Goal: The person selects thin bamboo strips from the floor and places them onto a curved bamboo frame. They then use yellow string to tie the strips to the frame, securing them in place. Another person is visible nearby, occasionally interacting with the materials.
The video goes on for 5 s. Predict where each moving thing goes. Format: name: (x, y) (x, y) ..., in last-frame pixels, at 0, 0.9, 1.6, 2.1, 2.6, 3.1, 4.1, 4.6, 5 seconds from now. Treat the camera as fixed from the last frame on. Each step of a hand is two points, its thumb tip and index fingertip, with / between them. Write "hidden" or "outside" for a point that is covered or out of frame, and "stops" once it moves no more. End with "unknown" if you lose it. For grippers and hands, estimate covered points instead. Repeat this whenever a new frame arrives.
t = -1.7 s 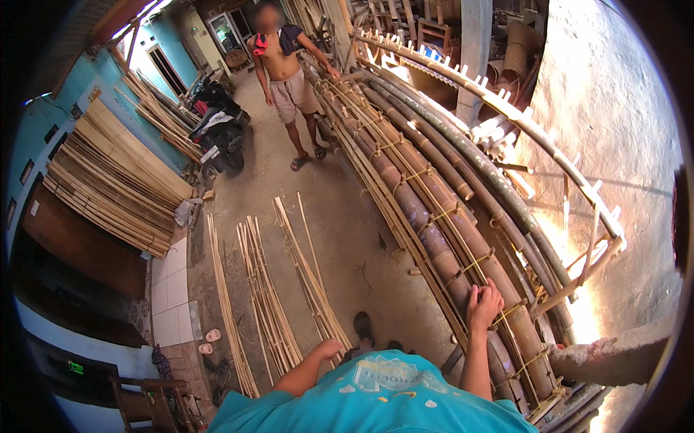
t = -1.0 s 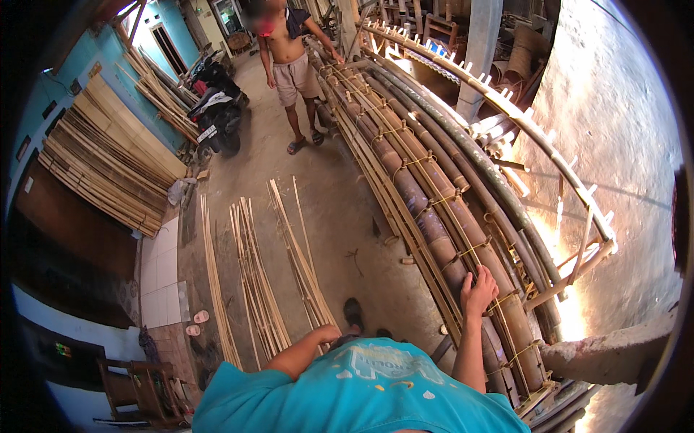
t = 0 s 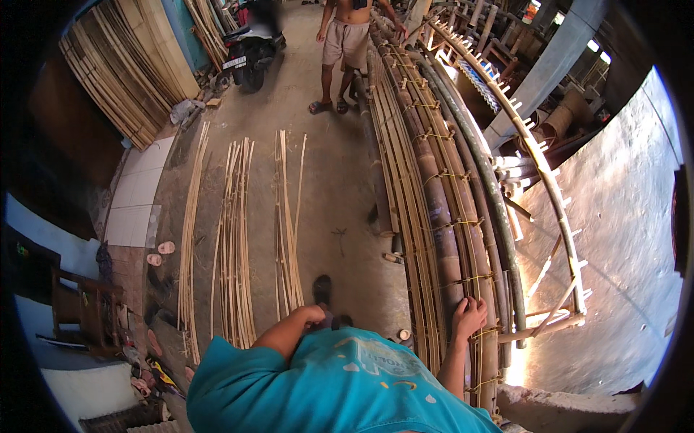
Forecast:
left hand: (322, 321)/(324, 318) (315, 317)/(313, 320) (314, 319)/(313, 322) (433, 323)/(468, 305) outside outside (381, 425)/outside outside outside

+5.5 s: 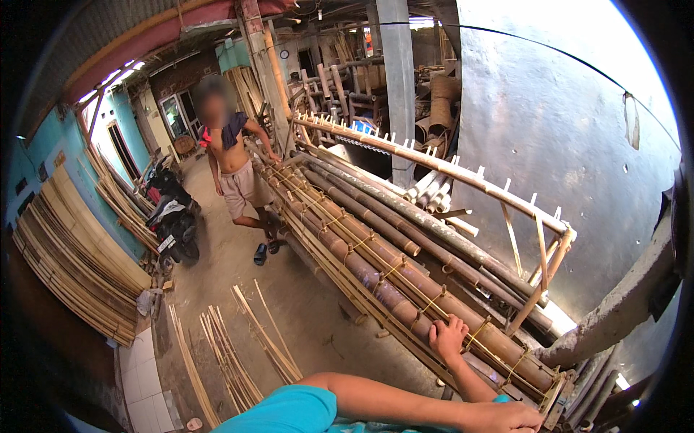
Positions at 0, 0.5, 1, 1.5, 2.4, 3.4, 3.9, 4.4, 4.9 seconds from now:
left hand: outside outside outside outside outside outside outside outside/(514, 430) outside
right hand: (435, 328)/(438, 325) (432, 329)/(436, 324) (433, 329)/(438, 324) (432, 329)/(436, 324) (433, 329)/(440, 317) (433, 327)/(439, 317) (413, 348)/(414, 335) (419, 369)/(421, 355) (427, 359)/(434, 346)

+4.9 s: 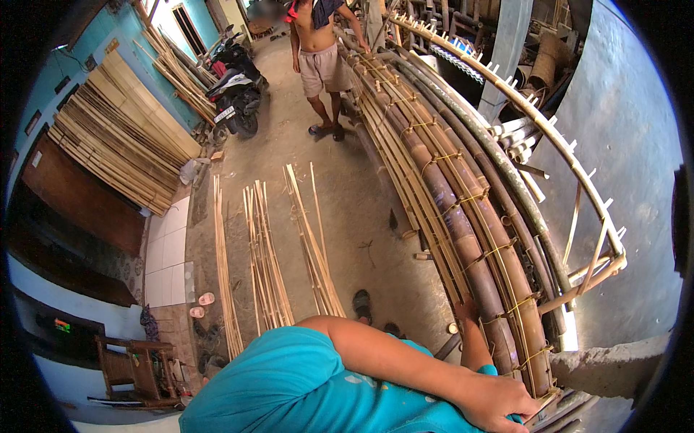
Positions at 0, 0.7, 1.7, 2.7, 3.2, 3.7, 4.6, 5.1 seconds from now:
left hand: outside/(514, 424) (527, 430)/(522, 420) (530, 413)/(527, 407) (514, 387)/(508, 376) (338, 312)/(333, 316) (310, 285)/(309, 297) (294, 227)/(294, 232) (256, 215)/(252, 222)
right hand: (456, 302)/(466, 292) (457, 297)/(471, 291) (458, 296)/(466, 295) (462, 303)/(470, 307) (419, 323)/(420, 321) (382, 239)/(384, 240) (373, 206)/(378, 211) (329, 243)/(332, 250)

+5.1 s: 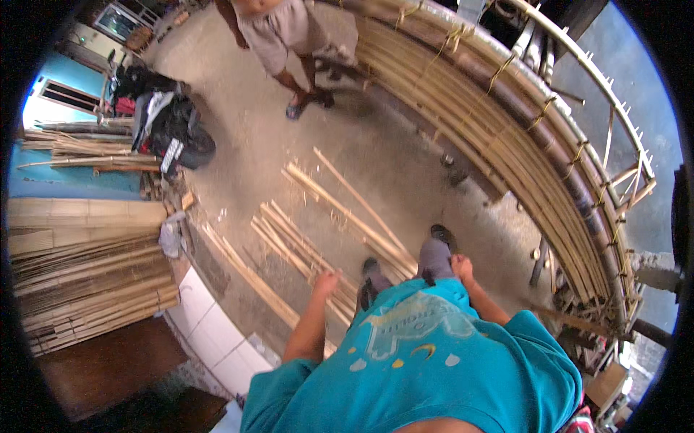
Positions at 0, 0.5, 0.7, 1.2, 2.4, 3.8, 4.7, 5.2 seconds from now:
thin bamboo strip: (385, 227) (385, 227) (385, 227) (403, 254) (426, 251) (607, 208) (627, 257) (641, 276)
left hand: (337, 272)/(334, 280) (326, 295)/(327, 298) (345, 291)/(343, 290) (353, 321)/(346, 294) (401, 203)/(404, 213) (610, 173)/(612, 166) (620, 268)/(621, 265) (620, 281)/(620, 279)
right hand: (451, 258)/(452, 261) (403, 292)/(404, 275) (380, 292)/(383, 283) (409, 271)/(413, 269) (471, 318)/(472, 323) (592, 221)/(592, 220) (579, 338)/(577, 336) (605, 305)/(602, 302)

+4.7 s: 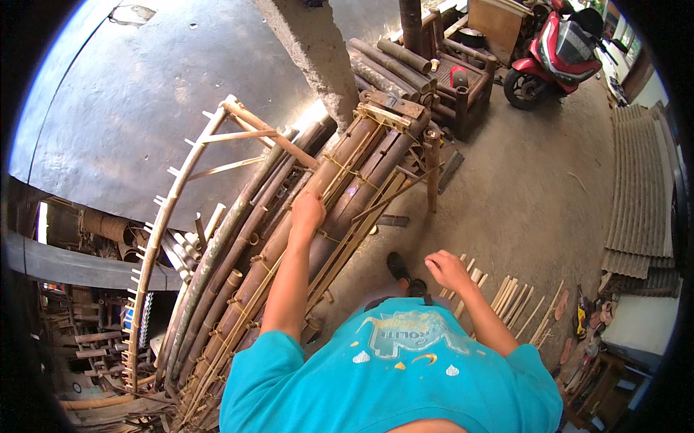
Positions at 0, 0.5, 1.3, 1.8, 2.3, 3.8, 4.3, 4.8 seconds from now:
thin bamboo strip: (287, 249) (294, 255) (267, 292) stops
yellow string: (367, 121) (367, 121) (367, 121) (367, 121) (373, 129) (377, 131) (385, 126) (385, 126)
yellow string: (347, 170) (347, 170) (316, 208) (343, 181) (347, 165) stops
yellow string: (325, 235) (325, 235) (325, 235) (325, 235) (325, 235) (325, 235) (325, 235) (300, 238)
left hand: (322, 201)/(319, 198) (343, 183)/(341, 180) (345, 181)/(344, 186) (317, 152)/(313, 158) (349, 118)/(350, 120) (351, 103)/(357, 108) (283, 177)/(278, 177) (314, 224)/(315, 223)
right hand: (429, 263)/(428, 261) (378, 218)/(377, 220) (338, 189)/(348, 194) (377, 198)/(390, 202) (411, 174)/(411, 180) (406, 164)/(420, 170) (355, 255)/(350, 262) (264, 216)/(276, 214)

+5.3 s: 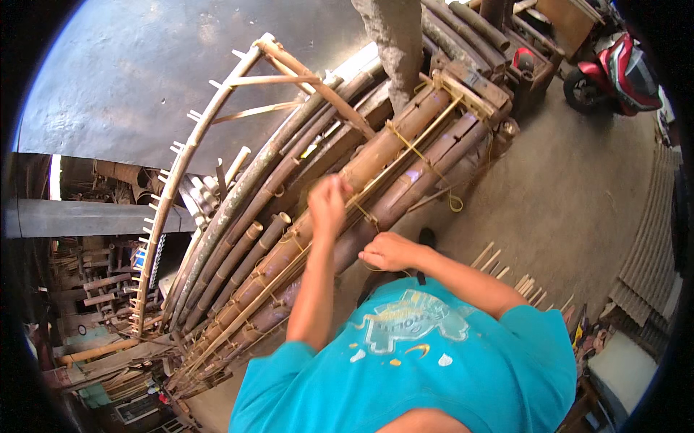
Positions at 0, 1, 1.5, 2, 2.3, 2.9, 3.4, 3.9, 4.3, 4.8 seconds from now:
yellow string: (301, 249) (285, 252) (301, 248) (308, 248) stops
yellow string: hidden (238, 319) (238, 319) (267, 293) (244, 295) (260, 291) stops
yellow string: hidden hidden hidden (238, 314) (238, 314) (241, 315) (244, 316) (209, 326) (236, 321) (236, 322)
left hand: (335, 177)/(341, 179) (307, 242)/(310, 240) (275, 201)/(283, 200) (277, 280)/(273, 272) (272, 279)/(274, 272) (247, 241)/(254, 240) (247, 300)/(248, 296) (246, 305)/(250, 303) (223, 269)/(230, 268) (235, 323)/(235, 318)
right hand: (366, 257)/(381, 259) (267, 226)/(281, 226) (323, 299)/(337, 298) (297, 297)/(290, 297) (241, 269)/(258, 262) (286, 327)/(298, 326) (266, 322)/(260, 321) (224, 326)/(239, 328) (261, 344)/(270, 344) (232, 341)/(231, 346)

